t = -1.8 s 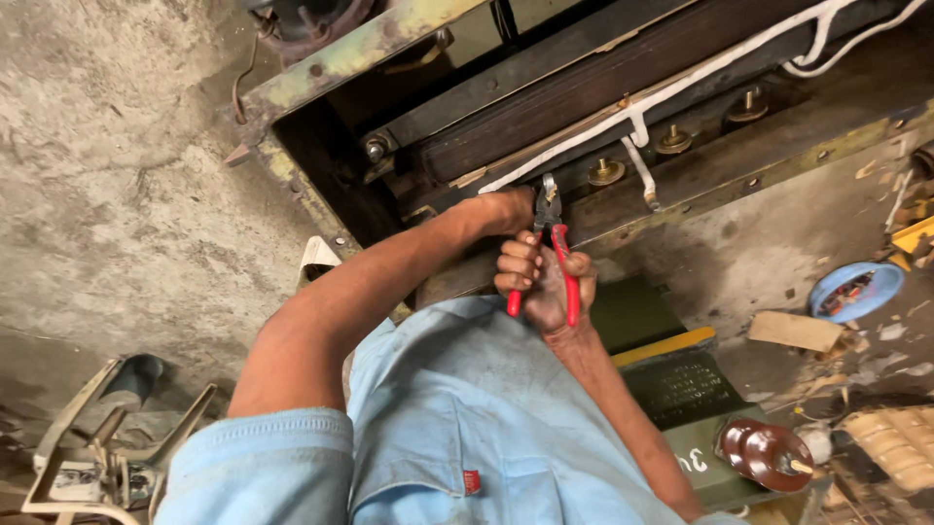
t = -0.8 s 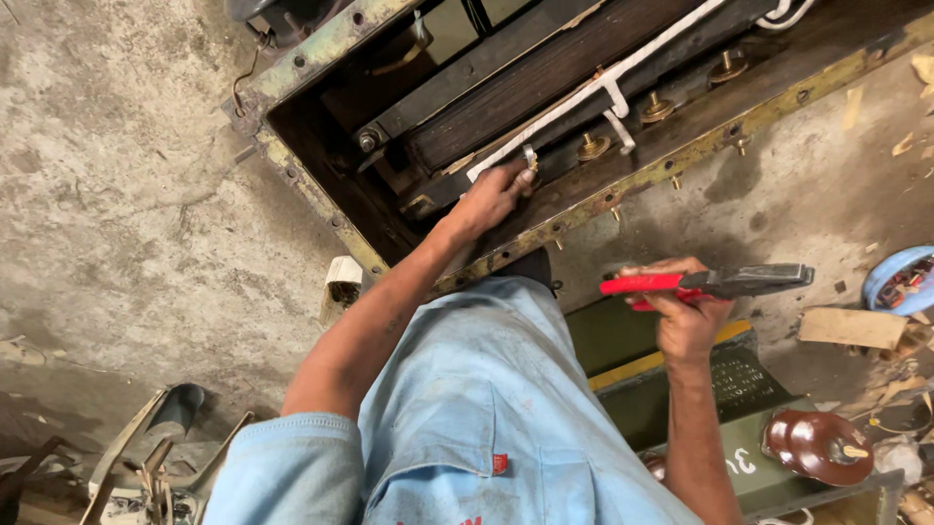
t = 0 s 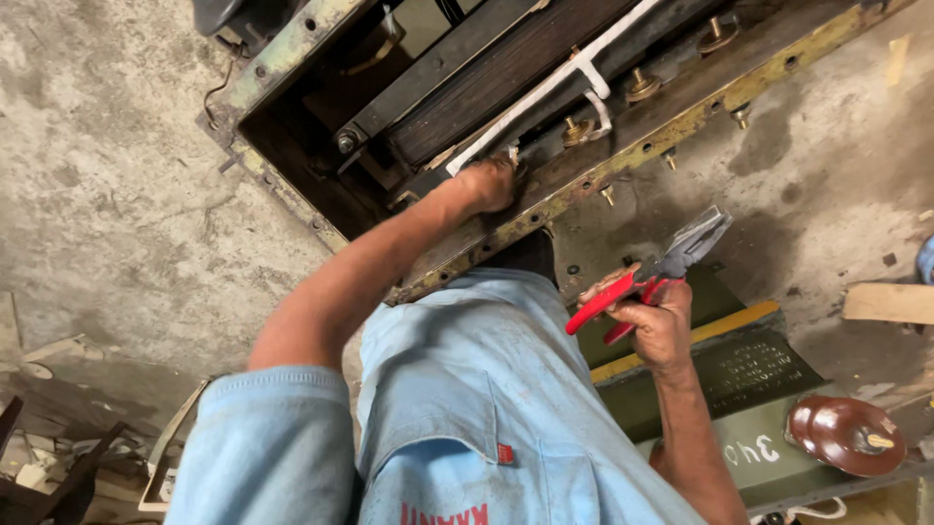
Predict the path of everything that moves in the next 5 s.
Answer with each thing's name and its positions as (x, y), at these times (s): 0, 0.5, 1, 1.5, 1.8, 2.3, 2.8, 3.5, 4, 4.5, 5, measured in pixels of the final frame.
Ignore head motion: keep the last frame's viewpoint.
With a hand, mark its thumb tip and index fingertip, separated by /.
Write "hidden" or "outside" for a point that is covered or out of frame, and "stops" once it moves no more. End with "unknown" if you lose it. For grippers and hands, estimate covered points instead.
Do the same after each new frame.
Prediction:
red-handled pliers: (651, 277) (595, 258) (607, 293) (585, 218) (504, 176) (525, 140) (537, 142) (536, 134) (541, 135) (543, 143) (543, 149)
white insulated lead wire: (514, 156) (517, 162) (520, 162) (509, 180) (490, 205) (524, 185) (526, 183) (504, 177) (509, 175) (491, 175) (478, 159)
left hand: (507, 185)/(503, 166) (519, 183)/(506, 134) (524, 181)/(509, 180) (514, 189)/(500, 179) (498, 218)/(487, 211) (520, 200)/(512, 191) (523, 200)/(514, 193) (512, 187)/(487, 176) (500, 164)/(481, 166) (496, 182)/(466, 169) (475, 169)/(466, 160)
right hand: (610, 307)/(606, 289) (566, 302)/(553, 254) (580, 328)/(574, 286) (556, 270)/(558, 235) (508, 195)/(519, 170) (533, 151)/(538, 124) (543, 156)/(548, 120) (552, 139)/(545, 111) (560, 143)/(550, 114) (557, 146)/(543, 134) (561, 156)/(525, 142)

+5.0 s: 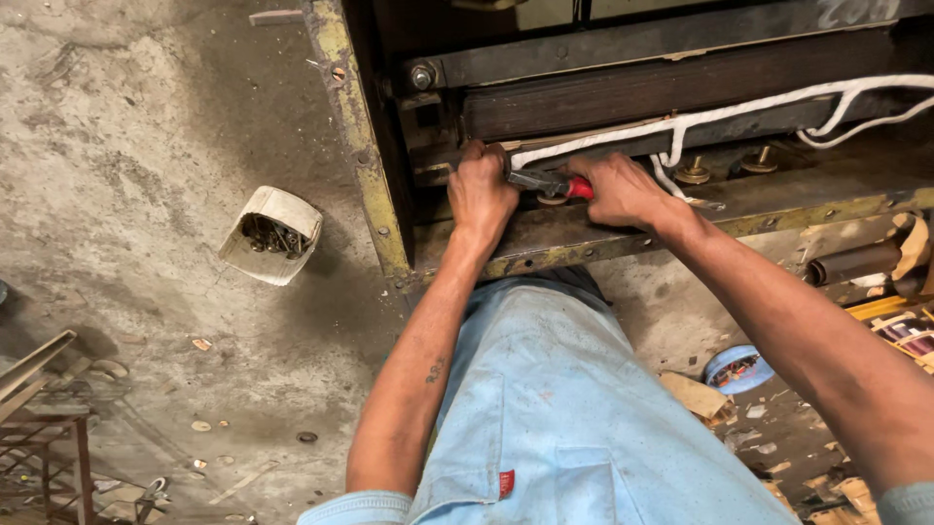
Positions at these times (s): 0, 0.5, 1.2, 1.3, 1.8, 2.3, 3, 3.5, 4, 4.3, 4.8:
red-handled pliers: (576, 187) (573, 181) (576, 188) (570, 193) (562, 199) (566, 199) (565, 186) (581, 186) (623, 155) (595, 134) (629, 111)
white insulated lead wire: (514, 166) (521, 158) (520, 173) (528, 175) (534, 170) (530, 182) (534, 170) (518, 176) (523, 180) (526, 183) (533, 188)
left hand: (505, 174)/(501, 161) (504, 174)/(508, 155) (500, 170)/(500, 167) (517, 180)/(500, 173) (520, 166)/(502, 153) (520, 184)/(501, 176) (526, 166)/(498, 129) (512, 179)/(505, 150) (555, 152)/(559, 135) (572, 189)/(559, 174) (520, 187)/(514, 157)
right hand: (592, 201)/(562, 171) (594, 195)/(568, 173) (599, 198)/(558, 169) (597, 201)/(561, 177) (588, 201)/(558, 180) (593, 203)/(555, 173) (589, 195)/(549, 173) (599, 188)/(584, 173) (664, 179)/(659, 152) (692, 143)/(761, 65) (648, 86)/(666, 76)

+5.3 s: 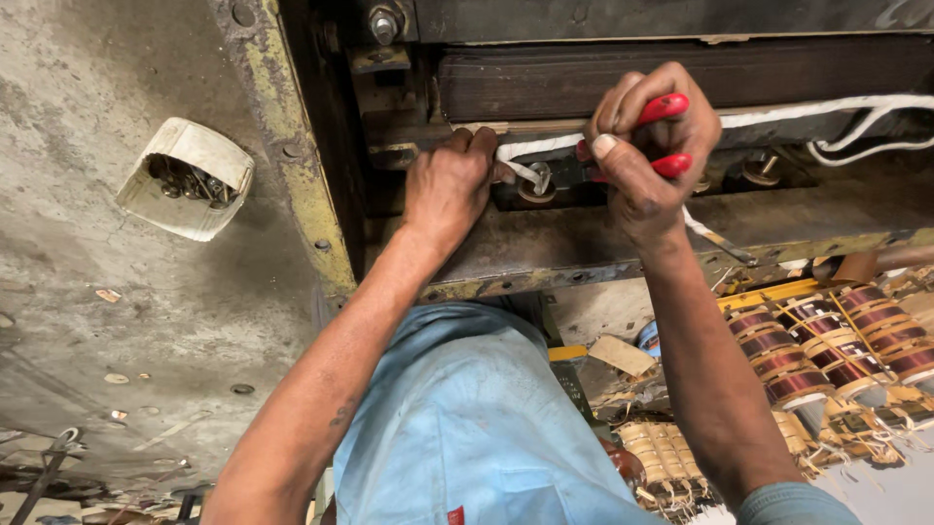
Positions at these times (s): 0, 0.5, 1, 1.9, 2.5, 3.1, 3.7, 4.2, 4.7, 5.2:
red-handled pliers: (610, 150) (618, 159) (653, 155) (688, 318) (669, 285) (686, 290) (660, 268) (680, 287) (680, 285) (718, 283)
white insulated lead wire: (521, 171) (522, 169) (522, 165) (533, 171) (491, 165) (486, 160) (469, 150) (488, 173) (473, 169) (472, 165)
left hand: (505, 166)/(485, 154) (508, 163)/(489, 152) (497, 159)/(487, 146) (512, 194)/(516, 182) (464, 190)/(463, 175) (456, 176)/(441, 170) (441, 161)/(434, 156) (454, 183)/(470, 169) (441, 189)/(460, 154) (416, 166)/(419, 132)
right hand: (607, 136)/(639, 128) (586, 153)/(612, 133) (592, 164)/(624, 140) (650, 298)/(673, 296) (645, 268)/(673, 267) (658, 279)/(682, 272) (648, 260)/(673, 259) (655, 273)/(674, 267) (655, 272)/(679, 266) (684, 278)/(706, 271)

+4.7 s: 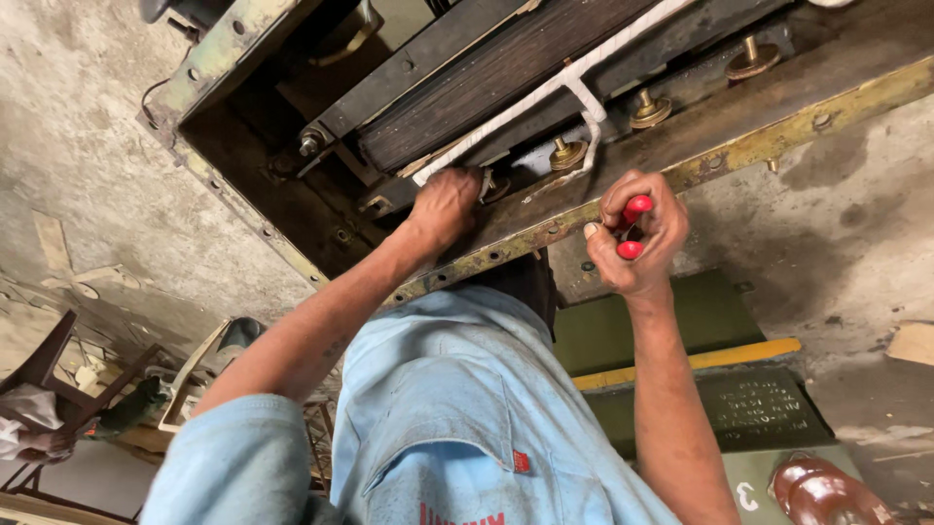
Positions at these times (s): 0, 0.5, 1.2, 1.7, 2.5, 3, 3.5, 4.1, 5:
red-handled pliers: (632, 229) (654, 214) (400, 140) (392, 153) (397, 124) (394, 116) (372, 144) (425, 207) (398, 207)
white insulated lead wire: (483, 187) (459, 187) (473, 182) (482, 181) hidden hidden (494, 187) (494, 201) (486, 212)
left hand: (467, 212)/(471, 179) (413, 206)/(409, 181) (450, 192)/(455, 177) (453, 183)/(458, 173) (467, 162)/(481, 155) (457, 161)/(467, 178) (432, 184)/(445, 177) (434, 222)/(439, 205) (436, 231)/(432, 223)
right hand: (596, 225)/(617, 210) (613, 222)/(636, 205) (386, 126)/(397, 96) (398, 140)/(359, 72) (389, 144)/(374, 124) (370, 152)/(395, 67) (370, 172)/(382, 125) (405, 211)/(425, 180) (387, 219)/(385, 159)

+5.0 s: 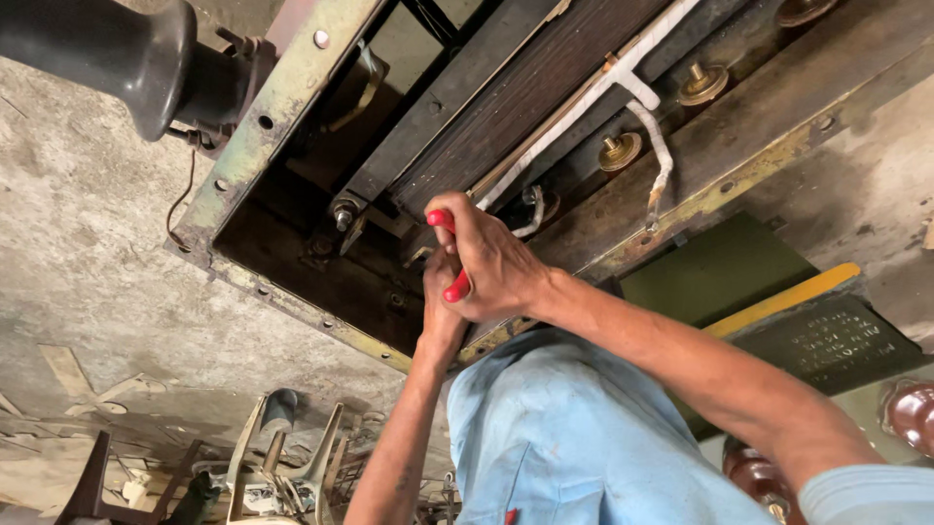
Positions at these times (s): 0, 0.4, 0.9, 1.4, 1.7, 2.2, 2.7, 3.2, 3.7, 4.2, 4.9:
red-handled pliers: (451, 255) (438, 263) (422, 272) (574, 368) (773, 294) (679, 216) (644, 292) (518, 164) (557, 167) (538, 160) (499, 174)
white insulated lead wire: (525, 229) (519, 232) (511, 231) (508, 229) (530, 214) (528, 211) (509, 203) (520, 201) (521, 203) (524, 205) (531, 212)
left hand: (477, 262)/(469, 255) (458, 256)/(463, 242) (447, 265)/(455, 216) (476, 264)/(469, 233) (515, 228)/(520, 210) (508, 225)/(519, 211) (529, 200)/(481, 186) (528, 200)/(499, 192) (525, 208)/(502, 199) (519, 215)/(511, 199) (513, 225)/(518, 205)
right hand: (442, 270)/(426, 209) (424, 286)/(418, 190) (420, 314)/(356, 289) (606, 424)/(530, 386) (761, 311)/(762, 204) (656, 229)/(619, 193) (659, 324)/(628, 306) (516, 192)/(490, 172) (567, 187)/(548, 179) (535, 204)/(515, 200) (511, 210)/(496, 208)

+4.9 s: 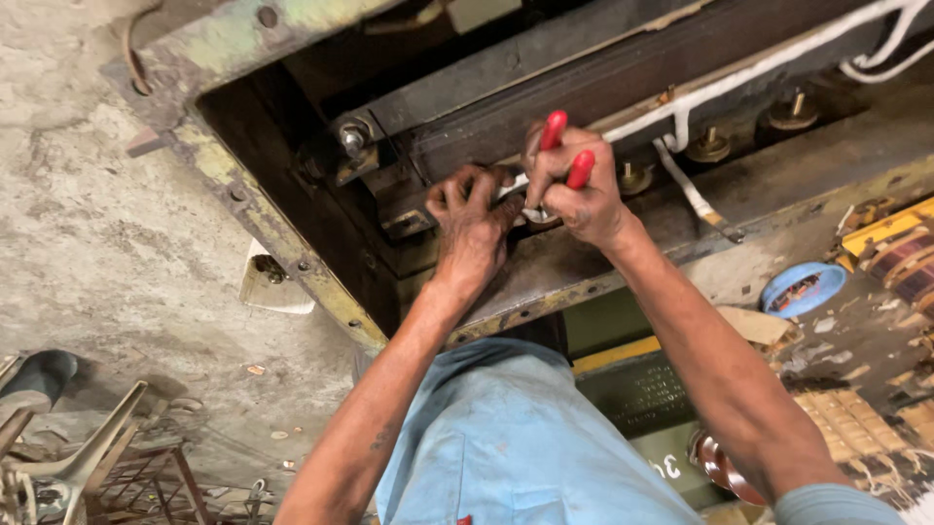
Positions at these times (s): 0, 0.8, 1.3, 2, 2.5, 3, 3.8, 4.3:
red-handled pliers: (556, 163) (583, 140) (555, 144) (553, 159) (559, 162) (569, 178) (562, 147) (562, 141)
white insulated lead wire: (531, 214) (534, 209) (538, 210) (512, 207) (515, 204) (518, 202) (511, 201) (505, 207)
left hand: (507, 221)/(521, 204) (525, 217)/(527, 197) (519, 215)/(528, 198) (500, 215)/(494, 200) (496, 216)/(490, 199) (491, 213)/(490, 197) (500, 208)/(478, 196) (495, 215)/(482, 197)
right hand: (554, 203)/(538, 196) (550, 183)/(542, 180) (546, 180)/(535, 178) (557, 198)/(533, 187) (578, 193)/(558, 173) (603, 178)/(562, 152) (555, 129)/(576, 57) (557, 117)/(570, 67)

